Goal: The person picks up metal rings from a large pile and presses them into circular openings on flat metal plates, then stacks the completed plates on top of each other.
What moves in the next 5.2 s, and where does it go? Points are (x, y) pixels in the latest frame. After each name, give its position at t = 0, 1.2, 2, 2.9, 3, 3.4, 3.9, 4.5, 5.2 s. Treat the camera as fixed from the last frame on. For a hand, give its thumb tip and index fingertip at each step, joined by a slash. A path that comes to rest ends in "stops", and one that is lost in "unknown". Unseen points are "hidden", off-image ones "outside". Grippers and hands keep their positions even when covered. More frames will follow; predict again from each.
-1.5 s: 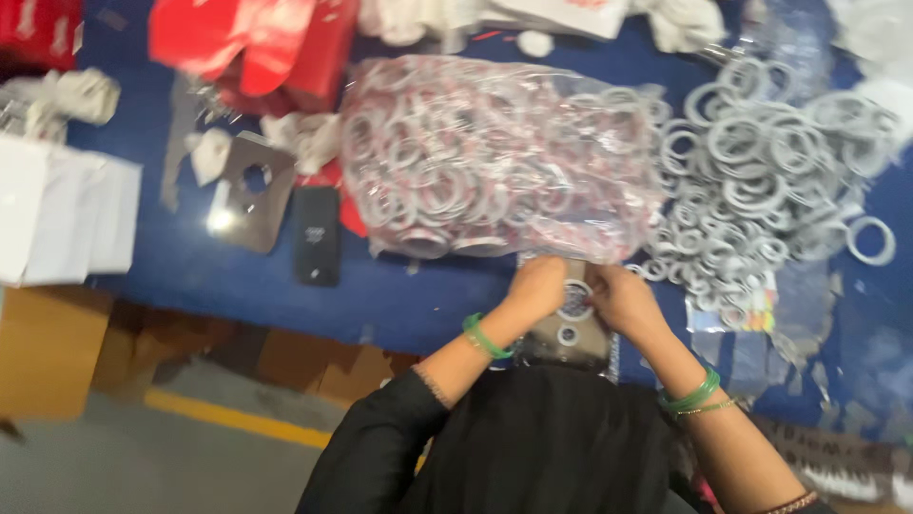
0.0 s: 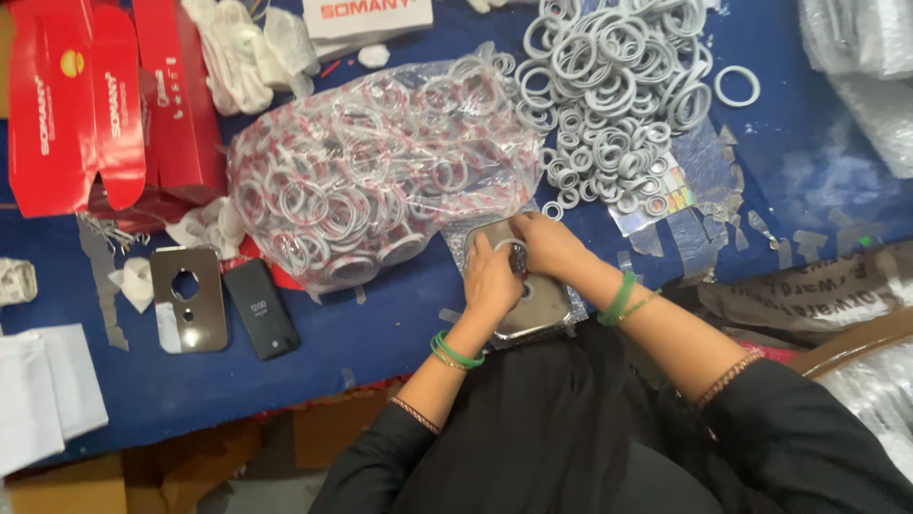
shiny metal plate with two holes: (519, 278) (506, 282) (524, 267) (790, 213) (806, 206) (816, 192) (813, 166) (850, 169) (850, 169)
bubble wrap sleeve: (515, 278) (515, 278) (526, 260) (803, 198) (816, 195) (822, 180) (815, 162) (849, 170) (849, 170)
large grey ring: (512, 258) (504, 262) (523, 250) (795, 192) (810, 187) (818, 171) (816, 146) (848, 149) (848, 149)
large grey ring: (736, 86) (736, 86) (736, 86) (736, 86) (736, 86) (757, 73) (751, 141) (646, 145) (628, 225)
left hand: (522, 275)/(511, 251) (493, 270)/(488, 225) (477, 238)/(474, 216) (775, 136)/(766, 125) (769, 130)/(771, 117) (806, 90)/(807, 82) (789, 155)/(795, 141) (695, 162)/(694, 152) (629, 221)/(622, 185)
right hand: (521, 258)/(517, 227) (524, 257)/(532, 252) (563, 233)/(567, 210) (849, 202)/(856, 175) (854, 194)/(859, 174) (868, 164)/(876, 157) (867, 136)/(868, 137) (784, 143)/(786, 128) (644, 217)/(632, 200)

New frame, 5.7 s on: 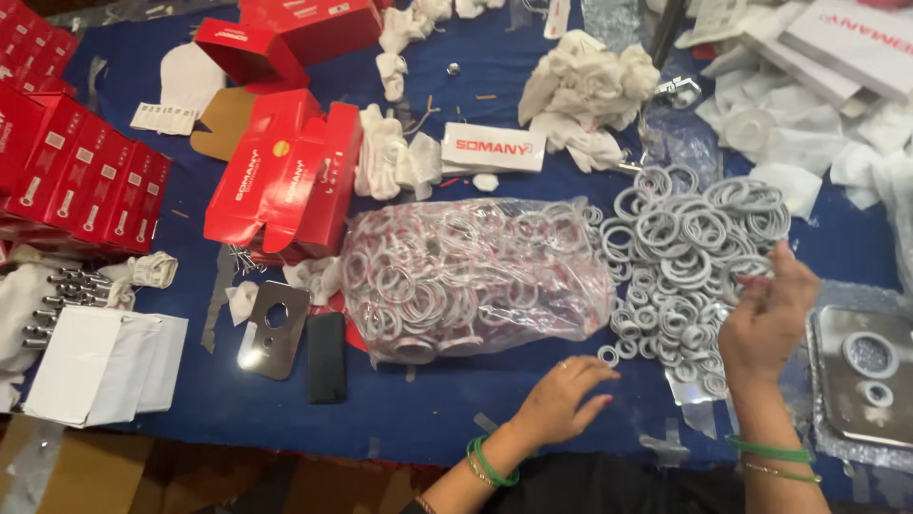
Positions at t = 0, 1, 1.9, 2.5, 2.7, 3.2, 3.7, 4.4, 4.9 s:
shiny metal plate with two holes: hidden hidden outside outside outside outside (628, 420) (618, 358) (596, 378)
bubble wrap sleeve: hidden hidden outside outside outside outside (623, 393) (605, 389) (605, 389)
left hand: (606, 399)/(611, 376) (659, 471)/(661, 467) outside outside outside outside (581, 322)/(579, 328) (540, 306)/(541, 296) (536, 307)/(544, 292)
right hand: (746, 290)/(762, 256) outside/(825, 506) outside outside outside outside (638, 419)/(675, 389) (634, 398)/(646, 388) (571, 405)/(569, 389)

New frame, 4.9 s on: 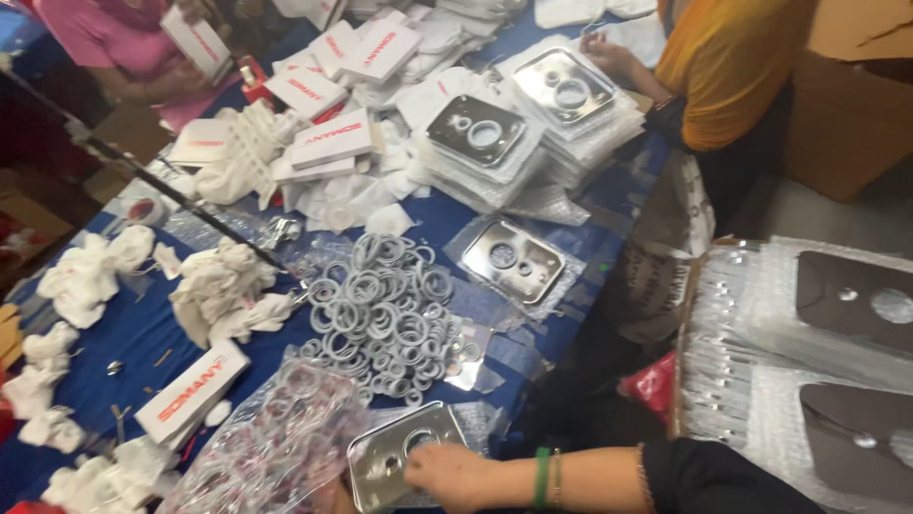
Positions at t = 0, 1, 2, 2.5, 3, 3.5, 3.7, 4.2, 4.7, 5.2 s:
shiny metal plate with two holes: (408, 454) (440, 457) (435, 458) (432, 459) (432, 458) (437, 455) (441, 453) (446, 452) (456, 423) (461, 411)
bubble wrap sleeve: (428, 454) (428, 454) (428, 454) (428, 454) (428, 454) (428, 454) (428, 454) (428, 454) (444, 415) (452, 409)
left hand: (362, 447)/(357, 431) (365, 474)/(356, 462) (366, 472)/(358, 469) (362, 472)/(357, 468) (361, 471)/(358, 468) (374, 461)/(359, 469) (380, 457)/(362, 462) (389, 457)/(375, 467) (403, 417)/(388, 420) (404, 414)/(388, 407)
right hand: (423, 489)/(412, 480) (441, 446)/(428, 412) (439, 449)/(417, 413) (591, 378)/(487, 409) (481, 368)/(469, 338) (457, 399)/(431, 366) (429, 395)/(404, 377) (413, 344)/(390, 327) (405, 330)/(395, 327) (420, 334)/(407, 322)

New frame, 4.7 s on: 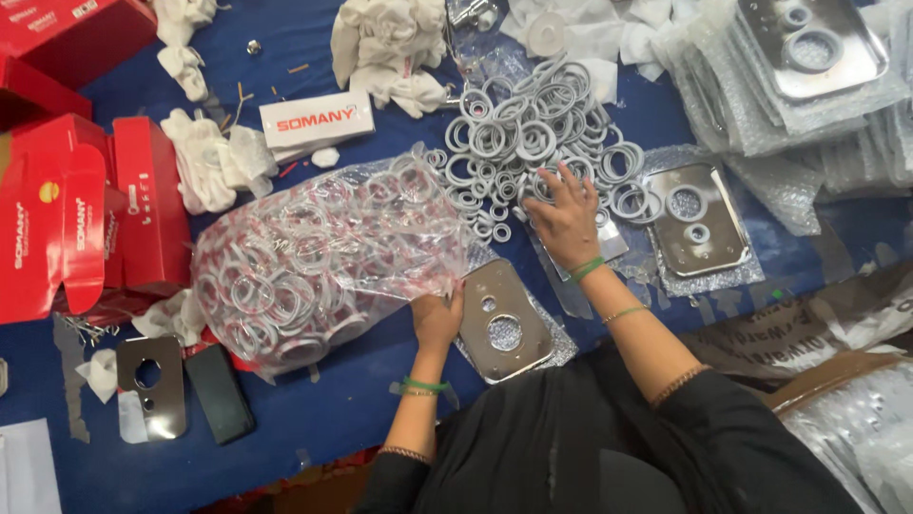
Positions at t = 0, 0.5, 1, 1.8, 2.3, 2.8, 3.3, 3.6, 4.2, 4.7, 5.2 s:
small grey ring: hidden hidden (516, 272) (492, 310) (493, 308) (491, 308) (491, 310) (490, 309) (485, 311) (481, 312) hidden
left hand: (464, 284)/(448, 274) (469, 283)/(458, 266) (473, 293)/(460, 281) (492, 312)/(485, 306) (486, 304)/(482, 300) (483, 304)/(480, 301) (483, 304)/(481, 302) (484, 304)/(481, 303) (487, 304)/(484, 294) (479, 315)/(473, 301) (480, 311)/(472, 295)
right hand: (532, 216)/(526, 206) (539, 229)/(537, 208) (523, 276)/(521, 265) (499, 315)/(502, 306) (498, 306)/(496, 295) (501, 303)/(502, 298) (502, 309)/(502, 300) (500, 310)/(502, 299) (492, 302)/(497, 290) (492, 316)/(492, 299) (494, 317)/(488, 292)

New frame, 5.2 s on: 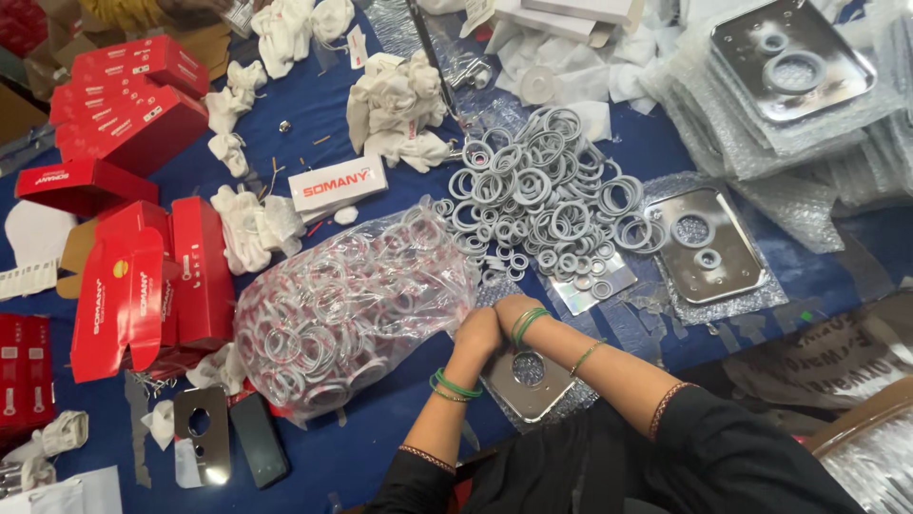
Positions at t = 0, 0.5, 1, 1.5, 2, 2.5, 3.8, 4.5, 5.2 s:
left hand: (500, 343)/(492, 328) (513, 352)/(499, 343) (508, 347)/(511, 321) (531, 330)/(532, 323) (516, 337)/(517, 325) (508, 355)/(501, 335) (517, 353)/(505, 329) (506, 361)/(492, 331) (503, 361)/(494, 341)
right hand: (513, 347)/(506, 323) (513, 341)/(509, 325) (522, 346)/(515, 320) (518, 343)/(522, 326) (514, 334)/(516, 328) (513, 342)/(509, 326) (512, 334)/(500, 310) (496, 342)/(489, 322) (593, 231)/(600, 230)

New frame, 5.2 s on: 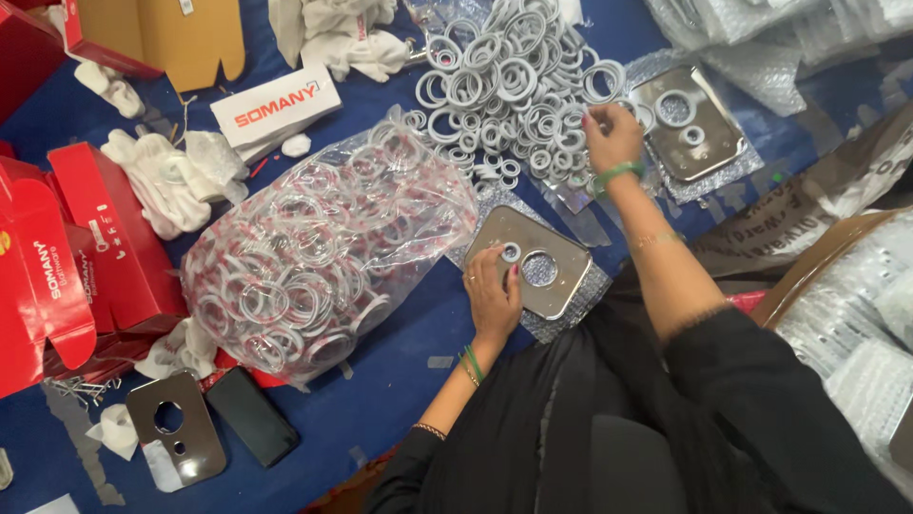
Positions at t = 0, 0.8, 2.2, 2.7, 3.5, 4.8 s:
large grey ring: (599, 126) (541, 268) (532, 273) (533, 273) (531, 277) (517, 284)
left hand: (514, 270)/(502, 250) (526, 268)/(519, 265) (520, 256)/(514, 253) (526, 274)/(511, 258) (532, 294)/(511, 262) (460, 300)/(428, 278)
right hand: (584, 124)/(590, 124) (545, 254)/(548, 247) (539, 251)/(535, 247) (549, 265)/(561, 263) (544, 289)/(558, 278) (544, 258)/(559, 242)

